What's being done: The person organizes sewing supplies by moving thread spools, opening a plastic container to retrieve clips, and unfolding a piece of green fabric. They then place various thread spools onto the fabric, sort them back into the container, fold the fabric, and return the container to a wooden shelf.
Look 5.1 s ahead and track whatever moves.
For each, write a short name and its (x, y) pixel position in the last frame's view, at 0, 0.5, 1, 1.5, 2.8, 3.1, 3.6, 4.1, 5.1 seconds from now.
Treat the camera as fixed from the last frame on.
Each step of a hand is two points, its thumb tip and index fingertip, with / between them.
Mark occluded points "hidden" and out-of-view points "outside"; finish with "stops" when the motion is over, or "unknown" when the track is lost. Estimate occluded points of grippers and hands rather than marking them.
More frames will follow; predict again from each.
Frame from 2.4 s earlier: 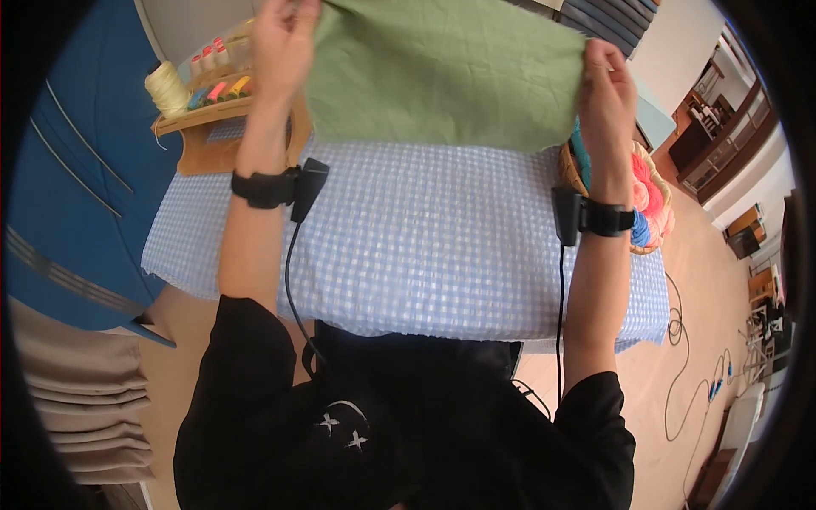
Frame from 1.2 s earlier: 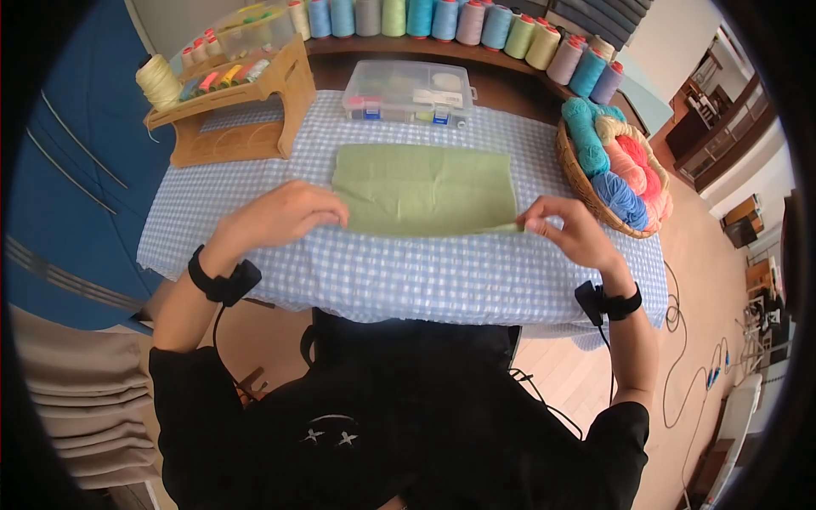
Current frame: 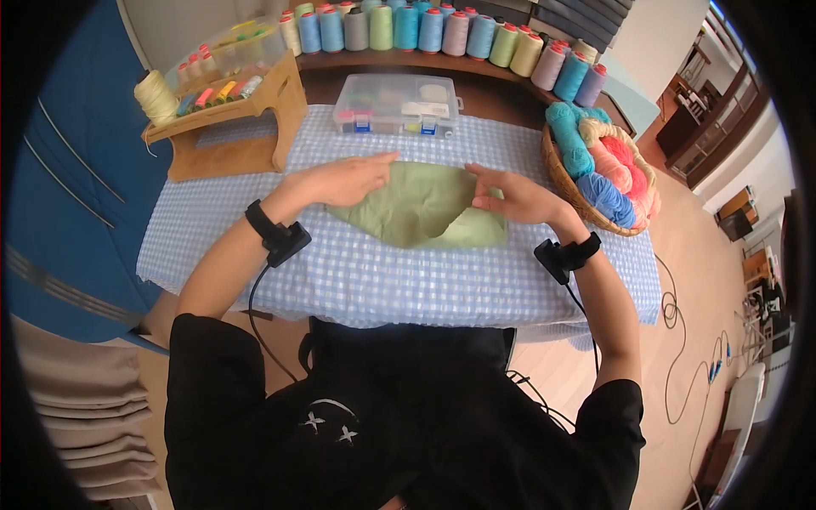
green fabric piece: (421, 204) (418, 197) (418, 212) (418, 205) (421, 221) (423, 231) stops
left hand: (376, 186)/(377, 186) (353, 166)/(369, 154) (352, 212)/(367, 208) (346, 213)/(343, 212) (326, 241)/(332, 235) (325, 262)/(322, 260) (324, 273)/(320, 270) (327, 275)/(323, 268) (429, 250)/(437, 189)
right hand: (475, 208)/(484, 207) (491, 187)/(494, 192) (484, 217)/(488, 217) (498, 214)/(502, 211) (513, 284)/(514, 277) (521, 292)/(518, 279) (507, 221)/(507, 187) (491, 244)/(499, 188) (435, 237)/(449, 180)

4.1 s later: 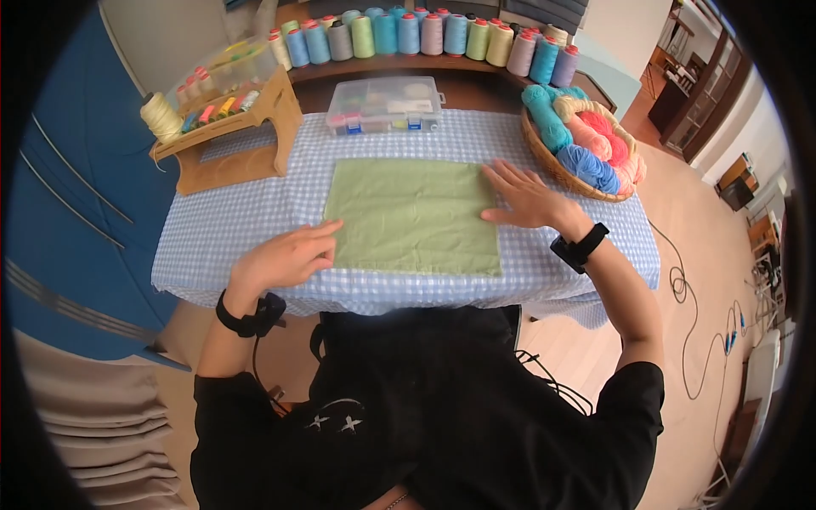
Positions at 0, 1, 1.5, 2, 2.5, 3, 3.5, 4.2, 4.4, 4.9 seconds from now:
left hand: (330, 259)/(326, 254) (422, 231)/(425, 175) (370, 205)/(365, 158) (383, 256)/(387, 197) (411, 280)/(418, 227) (403, 209)/(410, 165) (366, 188)/(362, 155) (391, 261)/(396, 213) (357, 266)/(361, 219) (333, 275)/(344, 237)
right hand: (480, 220)/(483, 169) (426, 217)/(436, 166) (460, 207)/(472, 157) (449, 280)/(437, 226) (435, 287)/(423, 228) (431, 214)/(432, 160) (445, 192)/(453, 157) (432, 266)/(429, 208) (468, 264)/(470, 211) (501, 274)/(493, 247)

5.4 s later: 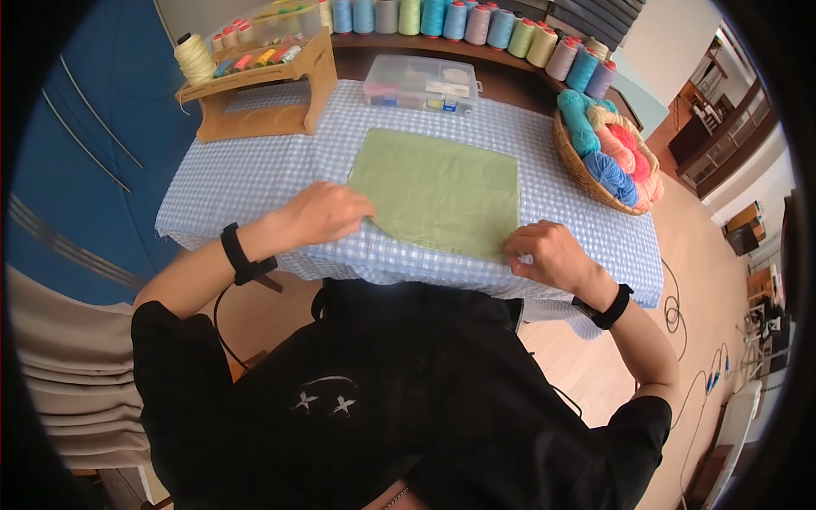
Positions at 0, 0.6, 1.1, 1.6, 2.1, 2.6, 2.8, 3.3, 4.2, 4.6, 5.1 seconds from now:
green fabric piece: (439, 190) (439, 184) (440, 176) (441, 166) stops
left hand: (353, 221)/(366, 214) (360, 197)/(368, 186) (360, 171)/(374, 159) (386, 134)/(385, 129) (385, 131)/(385, 126) (383, 130)/(381, 127) (381, 130)/(380, 126) (461, 205)/(464, 160) (390, 191)/(388, 146) (429, 162)/(427, 131) (420, 169)/(423, 132)
right hand: (517, 263)/(516, 253) (512, 254)/(512, 240) (520, 216)/(523, 215) (508, 164)/(514, 172) (506, 156)/(515, 167) (513, 157)/(521, 165) (522, 158)/(527, 164) (458, 185)/(463, 147) (492, 200)/(507, 157) (451, 165)/(461, 135) (469, 174)/(475, 140)

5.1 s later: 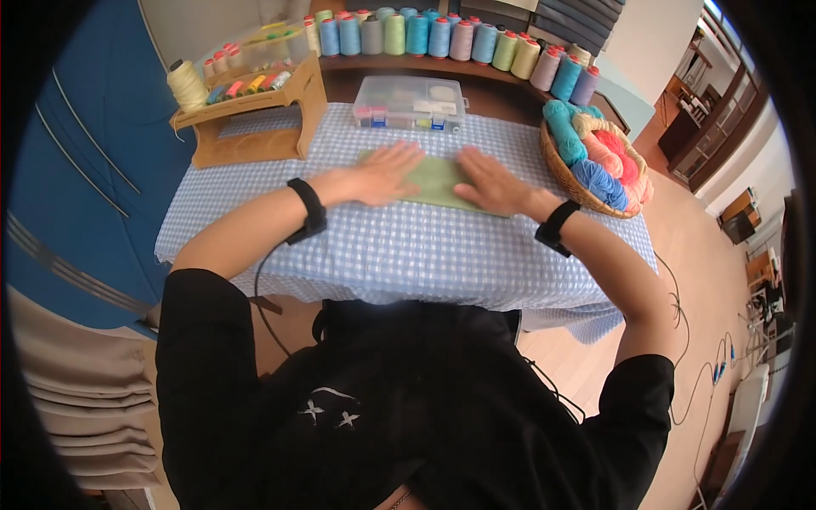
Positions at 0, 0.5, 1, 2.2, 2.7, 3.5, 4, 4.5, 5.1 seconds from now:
green fabric piece: (432, 180) (431, 180) (431, 182) (432, 182) (433, 181) (432, 182) (432, 182) (438, 178) (435, 138)
left hand: (411, 189)/(413, 152) (421, 205)/(425, 168) (359, 199)/(361, 161) (366, 204)/(365, 165) (412, 214)/(414, 173) (366, 188)/(360, 153) (440, 175)/(437, 157) (448, 163)/(436, 152) (410, 87)/(423, 89)
right hand: (459, 191)/(463, 157) (444, 222)/(443, 178) (515, 228)/(522, 191) (511, 224)/(528, 190) (464, 239)/(472, 193) (513, 206)/(525, 175) (463, 191)/(474, 194) (463, 216)/(476, 225) (482, 95)/(444, 128)

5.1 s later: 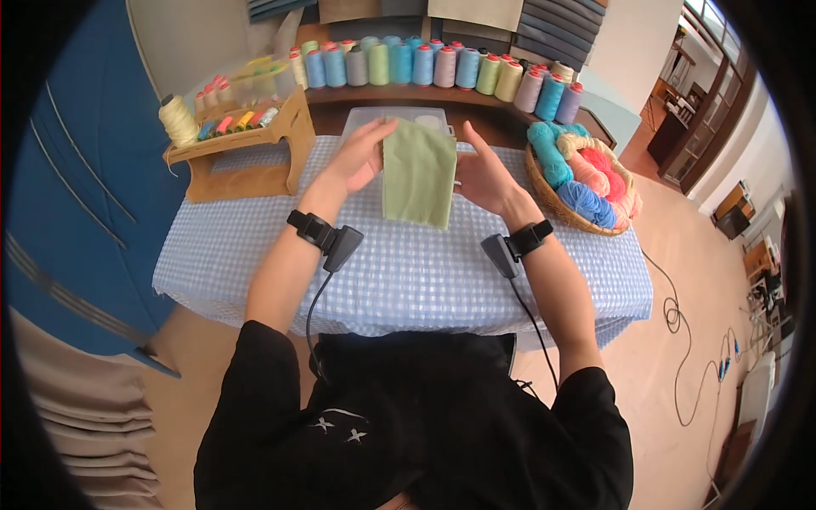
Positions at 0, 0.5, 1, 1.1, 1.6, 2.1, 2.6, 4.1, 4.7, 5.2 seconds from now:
green fabric piece: (418, 172) (421, 145) (416, 185) (406, 185) (425, 187) (435, 189) (431, 187) (419, 178) (417, 177) (414, 174)
left hand: (392, 122)/(405, 123) (389, 140)/(403, 132) (396, 145)/(408, 136) (395, 146)/(406, 137) (394, 151)/(391, 143) (401, 164)/(407, 163) (411, 171)/(419, 177) (399, 160)/(410, 161) stops
right hand: (463, 126)/(427, 161) (447, 146)/(434, 137) (443, 156)/(434, 154) (442, 160)/(434, 155) (452, 153)/(442, 146) (459, 153)/(460, 149) (460, 155)/(462, 159) (435, 175)/(430, 181) (432, 182)/(429, 184) (431, 182)/(429, 185)

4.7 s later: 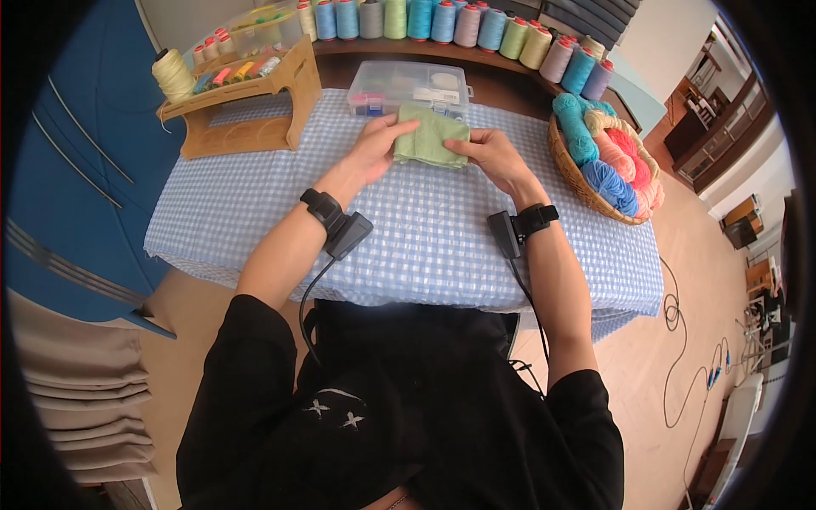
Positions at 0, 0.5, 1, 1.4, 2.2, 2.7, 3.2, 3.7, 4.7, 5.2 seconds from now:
left hand: (414, 120)/(423, 118) (415, 121)/(421, 113) (408, 117)/(415, 109) (407, 119)/(412, 105) (419, 120)/(421, 91) (413, 118)/(406, 95) (412, 121)/(419, 111) (413, 125)/(417, 107) (405, 122)/(417, 120) (406, 118)/(424, 111)
right hand: (447, 143)/(444, 145) (447, 143)/(444, 146) (459, 123)/(447, 134) (455, 131)/(452, 133) (463, 117)/(451, 126) (463, 120)/(454, 124) (457, 127)/(452, 125) (454, 131)/(447, 132) (466, 131)/(453, 129) (466, 127)/(449, 119)

